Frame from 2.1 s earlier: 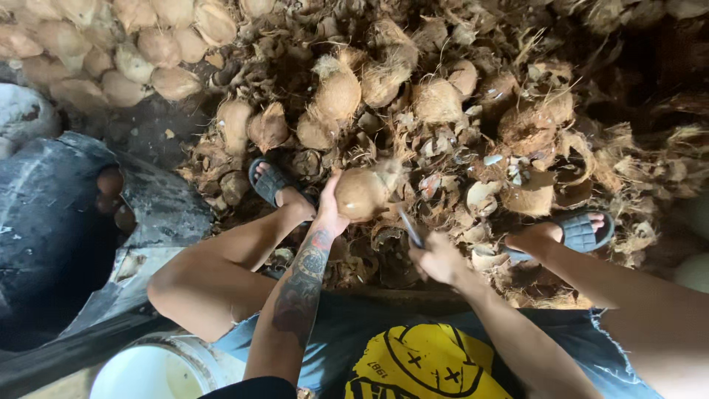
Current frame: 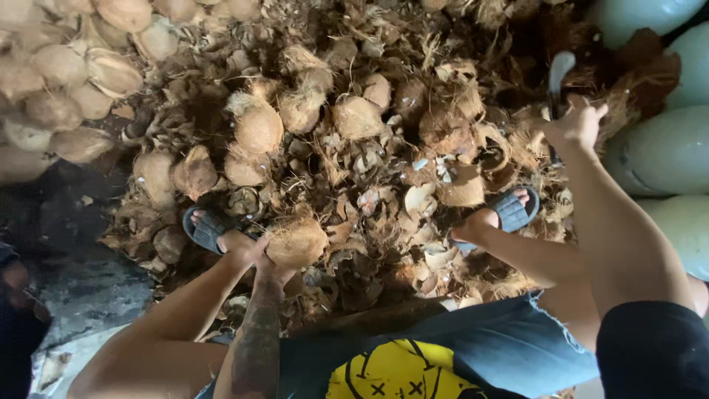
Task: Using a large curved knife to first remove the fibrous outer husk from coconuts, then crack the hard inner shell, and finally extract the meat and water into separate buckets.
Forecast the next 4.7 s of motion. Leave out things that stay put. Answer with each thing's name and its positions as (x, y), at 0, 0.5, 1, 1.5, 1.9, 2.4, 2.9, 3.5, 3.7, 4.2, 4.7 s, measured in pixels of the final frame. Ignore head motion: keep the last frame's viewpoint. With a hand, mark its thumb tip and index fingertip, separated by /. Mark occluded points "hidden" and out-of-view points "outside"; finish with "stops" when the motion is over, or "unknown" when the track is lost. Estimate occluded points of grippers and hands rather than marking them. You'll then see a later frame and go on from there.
brown coconut: (296, 242) (301, 234) (307, 227) (306, 230) (308, 227) (308, 222) (314, 230) (314, 231) (318, 229) (313, 232) (310, 236)
large curved knife: (557, 94) (451, 197) (363, 267) (349, 260) (359, 300) (377, 278) (384, 280) (337, 287) (346, 257) (357, 258) (365, 264)
pale tuft of coconut husk fiber: (534, 125) (517, 143) stops
left hand: (263, 275)/(287, 272) (267, 219)/(293, 214) (282, 216)/(301, 210) (287, 217)/(301, 216) (306, 230)/(291, 210) (322, 240)/(281, 209) (311, 235)/(290, 216) (290, 216)/(306, 216) (299, 223)/(301, 220) (288, 219)/(305, 215) (283, 220)/(305, 217)
right hand: (520, 119)/(561, 107) (427, 205)/(433, 207) (364, 308)/(374, 302) (375, 308)/(373, 305) (381, 341)/(382, 339) (380, 315)/(380, 317) (378, 321)/(376, 327) (371, 324)/(372, 316) (369, 318)/(374, 312) (371, 308)/(369, 292) (374, 307)/(386, 320)

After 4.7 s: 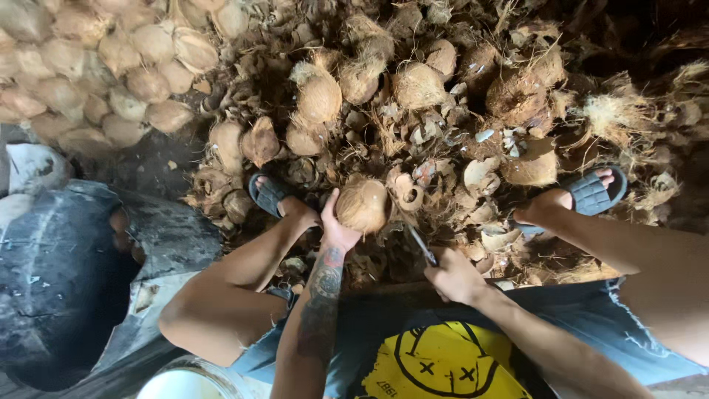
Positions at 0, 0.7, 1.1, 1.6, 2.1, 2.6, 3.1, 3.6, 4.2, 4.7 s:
large curved knife: (417, 236) (442, 223) (407, 233) (416, 237) (419, 236) (414, 238) (404, 232) (394, 223) (407, 236) (401, 237)
left hand: (338, 187)/(359, 187) (321, 184)/(346, 179) (333, 193)/(348, 192) (321, 192)/(344, 180) (325, 197)/(350, 190) (325, 197)/(344, 189) (332, 195)/(347, 191) (328, 197)/(347, 192) (330, 192)/(349, 187) (334, 197)/(350, 192)
right hand: (423, 279)/(434, 294) (434, 265)/(439, 282) (421, 286)/(427, 288) (418, 277)/(429, 281) (423, 269)/(428, 283) (420, 282)/(434, 297) (418, 279)/(421, 272) (420, 283)/(415, 271) (418, 289)/(429, 296) (413, 280)/(424, 287)

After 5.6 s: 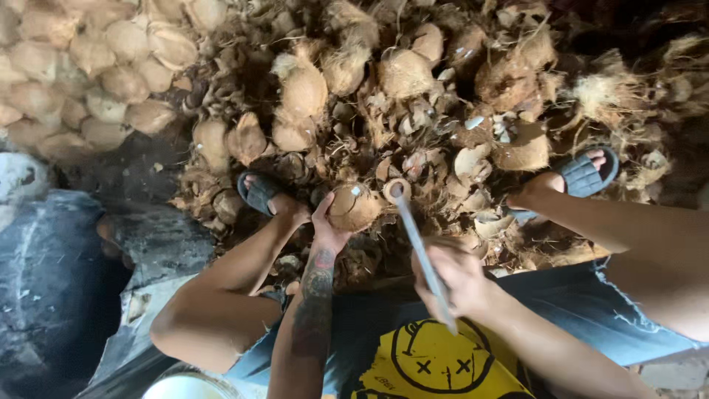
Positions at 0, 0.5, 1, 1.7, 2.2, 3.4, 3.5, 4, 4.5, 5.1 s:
brown coconut: (353, 207) (354, 202) (351, 204) (346, 196) (347, 195) (341, 199) (337, 188) (340, 191) (339, 202) (343, 190)
large curved knife: (421, 253) (422, 242) (446, 231) (398, 227) (386, 211) (420, 228) (403, 199) (397, 205) (411, 225) (393, 193)
left hand: (333, 196)/(349, 192) (328, 192)/(342, 187) (329, 195)/(342, 187) (322, 190)/(337, 184) (329, 190)/(339, 184) (309, 189)/(325, 181) (309, 189)/(319, 190) (311, 186)/(328, 177) (307, 190)/(331, 183) (323, 186)/(333, 191)
right hand: (417, 278)/(416, 281) (416, 281)/(417, 279) (419, 278)/(414, 277) (413, 274)/(417, 268) (406, 260)/(403, 245) (417, 262)/(414, 257) (416, 262)/(415, 257) (417, 275)/(428, 276) (417, 260)/(420, 258) (421, 258)/(433, 263)

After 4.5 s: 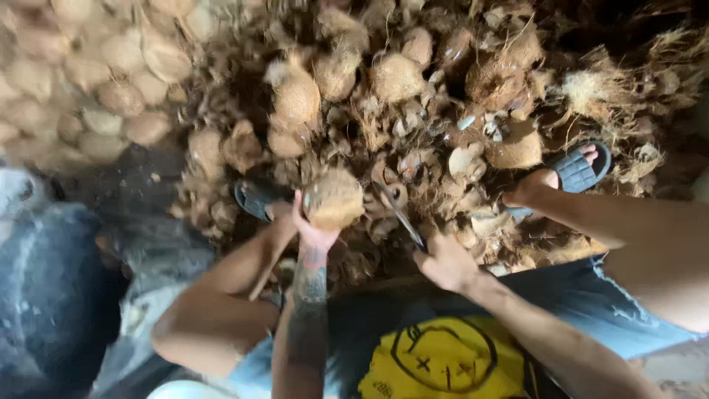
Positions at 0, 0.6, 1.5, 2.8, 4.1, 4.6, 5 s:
brown coconut: (332, 199) (336, 188) (342, 196) (346, 197) (338, 196) (322, 193) (341, 198)
large curved knife: (403, 219) (385, 188) (419, 218) (409, 252) (391, 216) (411, 217) (388, 244)
left hand: (300, 189)/(324, 181) (316, 184)/(326, 189) (322, 185)/(333, 181) (334, 187)/(330, 180) (315, 188)/(330, 174) (295, 186)/(324, 176) (318, 184)/(336, 183)
right hand: (411, 254)/(414, 252) (415, 252)/(426, 256) (409, 268)/(404, 249) (408, 278)/(405, 272) (415, 270)/(425, 274) (420, 257)/(427, 265) (412, 290)/(416, 273)

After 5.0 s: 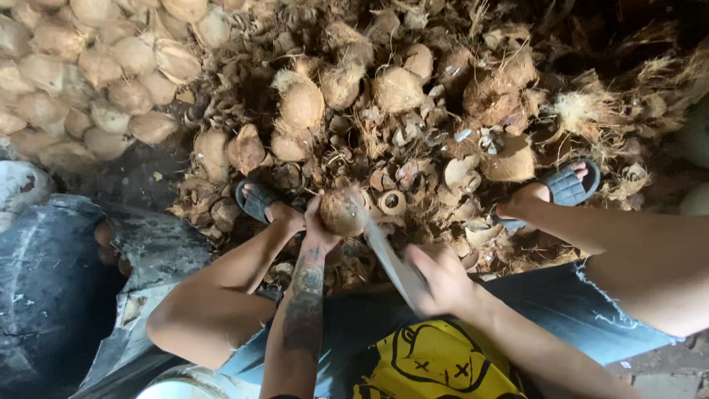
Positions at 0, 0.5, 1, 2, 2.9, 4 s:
large curved knife: (388, 255) (382, 254) (382, 265) (390, 213) (390, 235) (393, 218)
left hand: (323, 196)/(339, 196) (319, 197)/(337, 199) (322, 197)/(344, 200) (310, 204)/(335, 199) (328, 193)/(343, 193) (311, 199)/(328, 187)
right hand: (410, 300)/(414, 285) (412, 290)/(415, 283) (413, 294)/(418, 292) (418, 280)/(428, 276) (416, 284)/(418, 283) (410, 278)/(413, 276)

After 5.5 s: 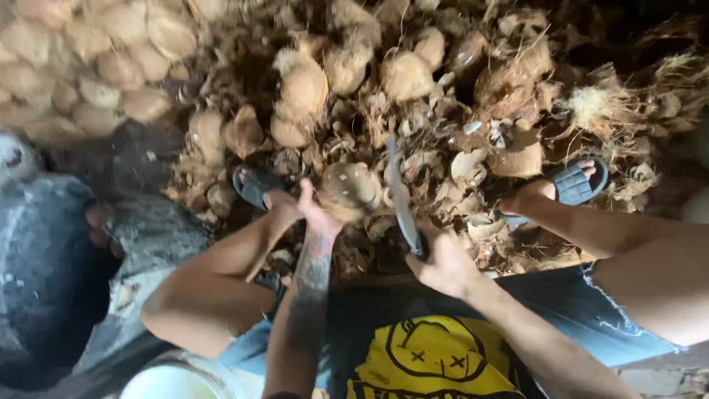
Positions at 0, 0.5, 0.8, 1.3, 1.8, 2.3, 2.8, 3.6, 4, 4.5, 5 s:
large curved knife: (401, 199) (418, 234) (412, 249) (412, 239) (400, 252) (400, 250) (393, 277) (384, 230) (406, 229) (405, 227) (389, 224)
left hand: (316, 182)/(342, 175) (324, 184)/(342, 179) (323, 187)/(337, 179) (322, 185)/(333, 177) (318, 190)/(337, 184) (325, 190)/(341, 185) (320, 192)/(342, 187) (322, 190)/(340, 181) (319, 188)/(334, 174) (323, 183)/(335, 175) (335, 189)/(343, 184)
right hand: (411, 265)/(418, 264) (418, 271)/(431, 290) (408, 275)/(407, 274) (419, 279)/(419, 284) (410, 281)/(414, 277) (409, 284)/(411, 275) (403, 305)/(411, 291) (398, 282)/(404, 272) (402, 270)/(417, 279) (408, 270)/(416, 275) (403, 269)/(409, 270)

